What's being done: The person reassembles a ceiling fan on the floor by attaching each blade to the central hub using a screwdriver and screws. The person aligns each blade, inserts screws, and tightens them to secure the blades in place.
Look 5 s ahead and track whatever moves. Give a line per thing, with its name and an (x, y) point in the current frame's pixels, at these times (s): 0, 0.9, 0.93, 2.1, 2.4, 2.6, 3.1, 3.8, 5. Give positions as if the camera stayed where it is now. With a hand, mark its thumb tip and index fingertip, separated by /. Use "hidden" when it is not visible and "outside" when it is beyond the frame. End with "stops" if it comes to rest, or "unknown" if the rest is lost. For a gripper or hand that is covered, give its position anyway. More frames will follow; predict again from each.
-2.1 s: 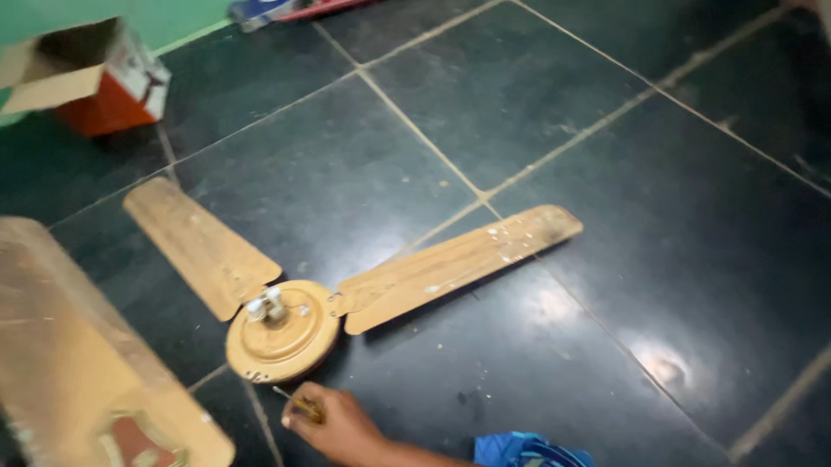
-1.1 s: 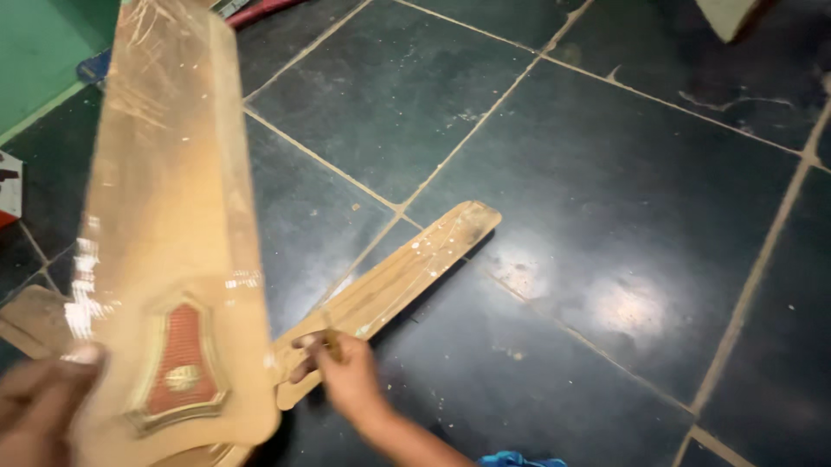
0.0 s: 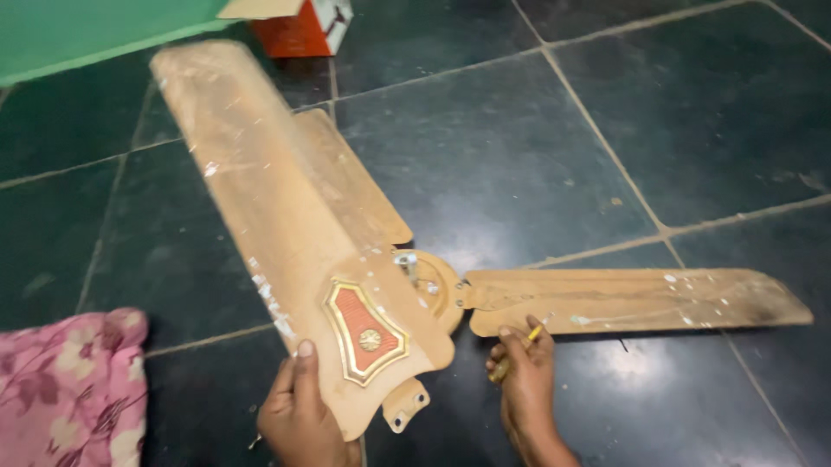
tan fan blade with red emblem: (292, 227) (186, 311) (187, 311) (206, 317) (217, 312) stops
yellow screwdriver: (519, 350) (445, 343) (445, 343) (454, 339) (483, 325) (488, 332) (480, 329) (470, 340) (458, 348)
left hand: (304, 345)/(320, 336) (226, 354)/(239, 345) (228, 353)/(239, 344) (252, 355)/(255, 351) (269, 362)/(253, 361) (285, 357)/(263, 352) (360, 355)/(309, 351) (433, 346)/(353, 335) (436, 345)/(356, 334)
right hand: (505, 333)/(528, 317) (432, 357)/(432, 341) (432, 356)/(432, 342) (443, 351)/(444, 332) (467, 332)/(474, 309) (475, 326)/(478, 308) (479, 328)/(482, 306) (468, 345)/(468, 326) (464, 353)/(459, 338)

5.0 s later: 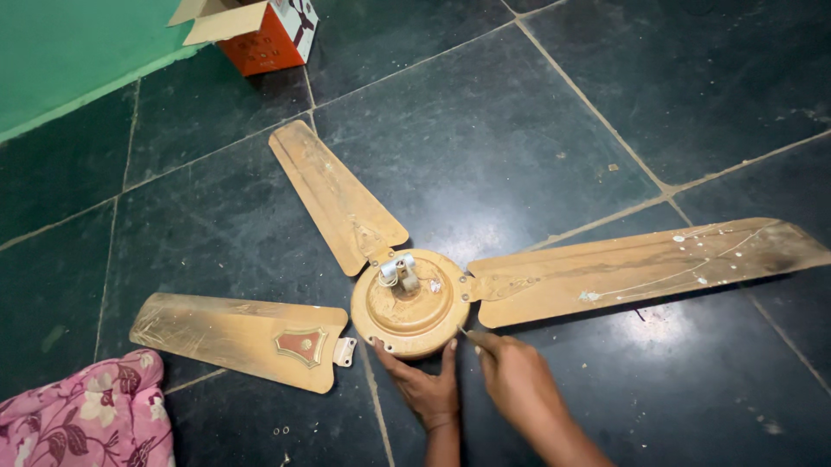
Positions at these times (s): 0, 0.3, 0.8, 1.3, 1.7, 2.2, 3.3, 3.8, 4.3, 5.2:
yellow screwdriver: (476, 342) (474, 342) (478, 341) (474, 349) (477, 344) (470, 350) (440, 363) (445, 357) (461, 342) (464, 339)
right hand: (483, 347)/(476, 332) (482, 349)/(475, 331) (484, 347)/(477, 332) (482, 350)/(476, 338) (481, 348)/(475, 337) (478, 353)/(469, 339) (452, 377)/(439, 349) (452, 365)/(443, 342) (465, 356)/(456, 330) (467, 352)/(458, 326)

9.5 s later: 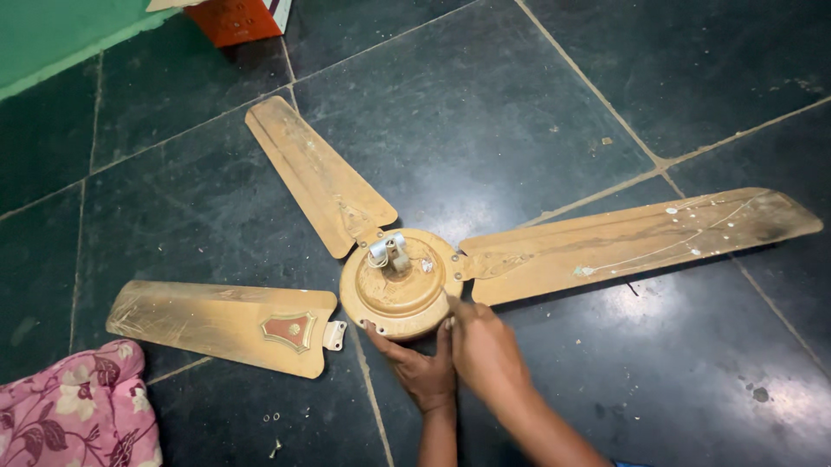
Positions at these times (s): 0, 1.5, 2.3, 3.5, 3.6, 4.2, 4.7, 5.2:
yellow screwdriver: (453, 311) (509, 261) (422, 329) (330, 350) (334, 351) (351, 355) (368, 359) (383, 358)
left hand: (448, 321)/(364, 326) (423, 336)/(348, 338) (429, 360)/(412, 341) (325, 354)/(307, 352) (337, 353)/(316, 352) (358, 338)/(350, 331) (377, 342)/(368, 333) (390, 345)/(379, 335)
right hand: (455, 319)/(450, 295) (502, 289)/(515, 254) (443, 322)/(422, 316) (425, 347)/(421, 299) (422, 353)/(416, 304) stops

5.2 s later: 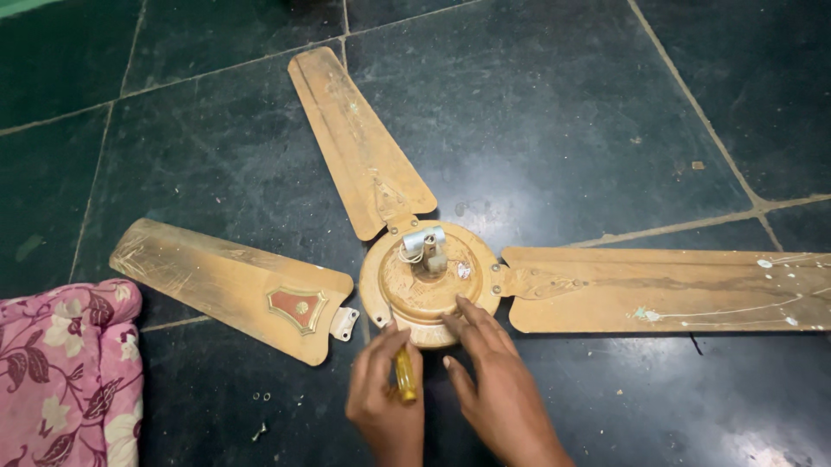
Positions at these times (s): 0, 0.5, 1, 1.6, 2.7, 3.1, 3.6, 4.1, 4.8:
yellow screwdriver: (403, 362) (415, 368) (423, 382) (473, 398) (375, 370) (442, 373) (547, 311) (505, 343) (495, 339)
left hand: (412, 348)/(403, 336) (420, 350)/(410, 337) (426, 353)/(416, 342) (477, 375)/(474, 365) (393, 362)/(374, 354) (455, 375)/(441, 372) (480, 352)/(426, 317) (471, 345)/(423, 318) (472, 341)/(422, 316)
right hand: (449, 363)/(448, 314) (448, 363)/(447, 315) (446, 360)/(446, 315) (516, 319)/(512, 287) (532, 325)/(536, 300) (463, 352)/(432, 361) (538, 326)/(542, 287) (502, 350)/(505, 328) (499, 353)/(496, 324)

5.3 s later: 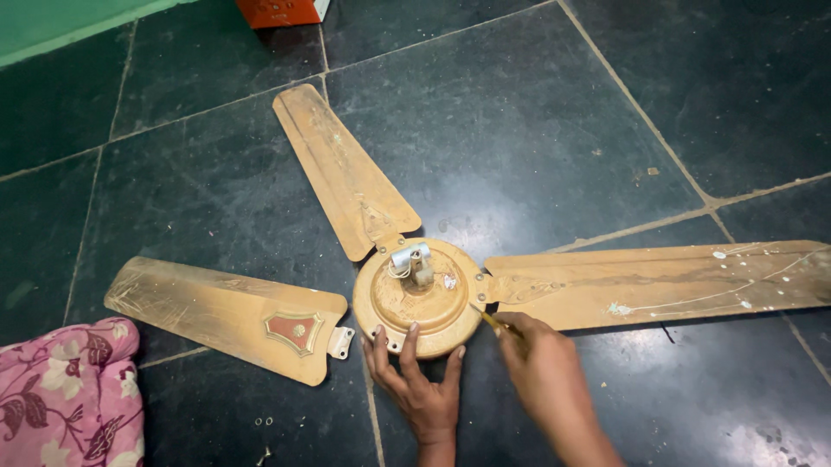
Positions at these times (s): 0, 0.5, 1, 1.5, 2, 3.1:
yellow screwdriver: (497, 326) (490, 330) (489, 329) (485, 326) (484, 318) (561, 283)
right hand: (502, 333)/(505, 318) (491, 340)/(489, 322) (494, 345)/(492, 325) (488, 340)/(487, 318) (488, 335)/(487, 312) (565, 304)/(571, 283)

